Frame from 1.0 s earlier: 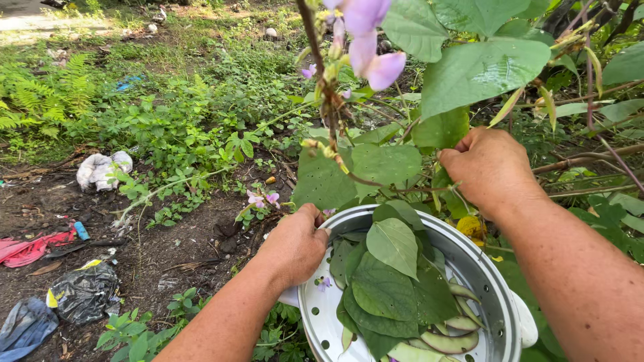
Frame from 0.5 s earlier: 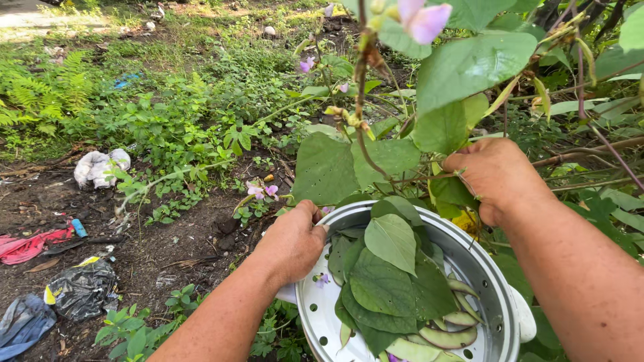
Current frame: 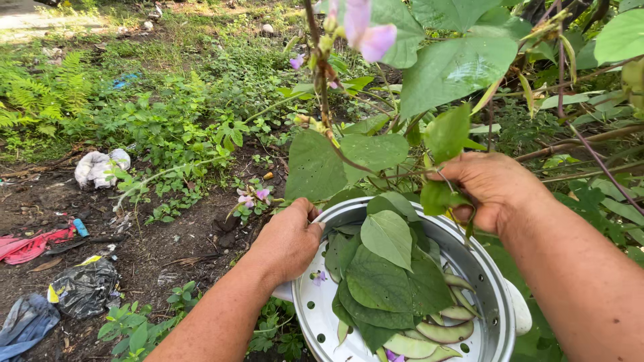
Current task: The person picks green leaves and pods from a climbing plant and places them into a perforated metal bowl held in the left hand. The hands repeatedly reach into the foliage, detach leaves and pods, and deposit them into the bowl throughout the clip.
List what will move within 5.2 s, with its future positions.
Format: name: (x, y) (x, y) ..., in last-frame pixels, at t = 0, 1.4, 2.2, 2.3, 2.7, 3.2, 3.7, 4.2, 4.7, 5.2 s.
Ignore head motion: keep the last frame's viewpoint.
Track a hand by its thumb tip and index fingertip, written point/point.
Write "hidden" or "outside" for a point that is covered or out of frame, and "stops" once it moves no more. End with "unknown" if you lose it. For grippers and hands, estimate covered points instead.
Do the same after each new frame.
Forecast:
perforated metal bowl: (404, 287) (407, 293) (398, 289) (396, 287) (389, 285) (386, 283) (388, 281) (390, 286) stops
green leaf with brown spot: (447, 138) hidden (414, 177) (402, 191) (394, 267) (389, 270) (390, 278) (393, 283) stops
heart-shaped green leaf: (373, 155) (373, 155) (373, 155) (373, 155) (373, 155) (373, 155) (342, 148) (371, 177) (406, 193) (405, 217)
left hand: (320, 223)/(314, 220) (331, 221)/(325, 214) (321, 216)/(316, 209) (320, 214)/(314, 208) (309, 216)/(301, 211) (299, 222)/(293, 216) (300, 231)/(292, 225) (303, 233)/(294, 225) (303, 234)/(298, 228) (304, 232)/(299, 224)
right hand: (433, 172)/(437, 168) (439, 191)/(445, 192) (430, 187)/(437, 174) (421, 185)/(426, 176) (388, 193)/(387, 195) (391, 137)/(389, 135) (358, 137)/(366, 149) (379, 159)/(370, 150) (384, 157)/(385, 170) (385, 154)/(381, 161)

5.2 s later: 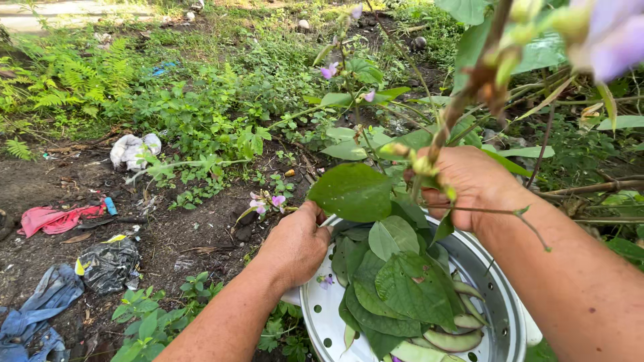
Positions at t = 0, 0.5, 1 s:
right hand: (414, 158)/(409, 164) (422, 162)/(418, 160) (426, 162)/(423, 172)

